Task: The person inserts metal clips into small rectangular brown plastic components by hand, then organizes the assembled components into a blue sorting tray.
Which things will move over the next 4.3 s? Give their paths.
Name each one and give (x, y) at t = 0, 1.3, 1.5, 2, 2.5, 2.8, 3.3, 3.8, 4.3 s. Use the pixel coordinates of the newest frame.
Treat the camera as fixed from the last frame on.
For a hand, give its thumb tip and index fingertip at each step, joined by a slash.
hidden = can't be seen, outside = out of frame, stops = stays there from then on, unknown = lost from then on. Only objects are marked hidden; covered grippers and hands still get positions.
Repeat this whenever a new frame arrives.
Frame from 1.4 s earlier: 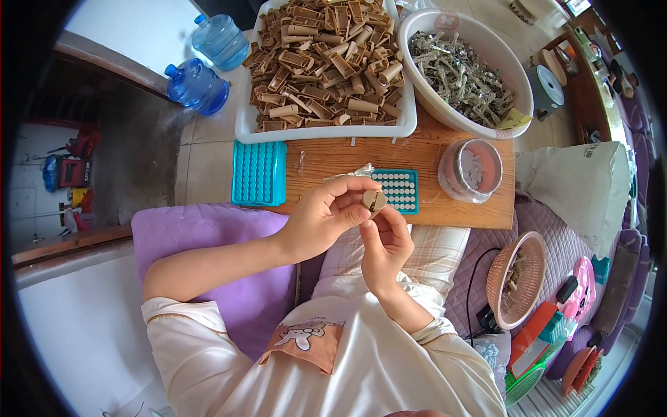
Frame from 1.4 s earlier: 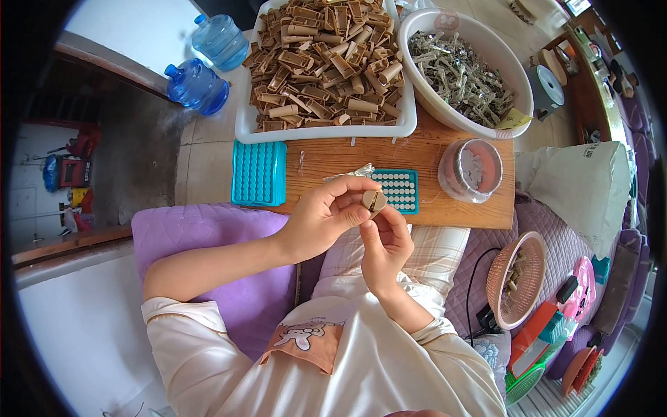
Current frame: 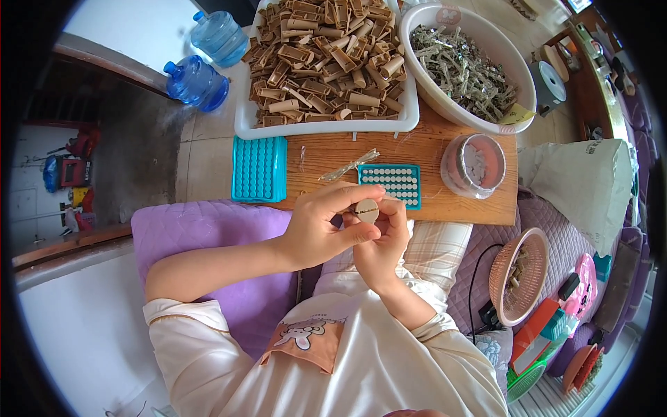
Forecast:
brown cylindrical plastic component with LED wire: (366, 211) (378, 224) (377, 226) (357, 213) (364, 211) (361, 209) (368, 218) (363, 215) (361, 215)
small translucent plastic tab: hidden hidden hidden hidden hidden hidden (485, 159) (378, 201) hidden
left hand: (378, 234)/(378, 190) (368, 231)/(371, 208) (366, 234)/(370, 212) (362, 225)/(369, 199) (368, 219)/(360, 208) (368, 213)/(359, 208) (369, 206)/(371, 211) (357, 191)/(371, 207) (358, 193)/(370, 210)
right hand: (348, 215)/(365, 204) (366, 239)/(395, 224) (366, 237)/(392, 226) (361, 229)/(361, 229) (471, 158)/(470, 153) (472, 158)/(472, 152) (490, 161)/(486, 157) (388, 194)/(387, 193) (377, 200)/(376, 200)

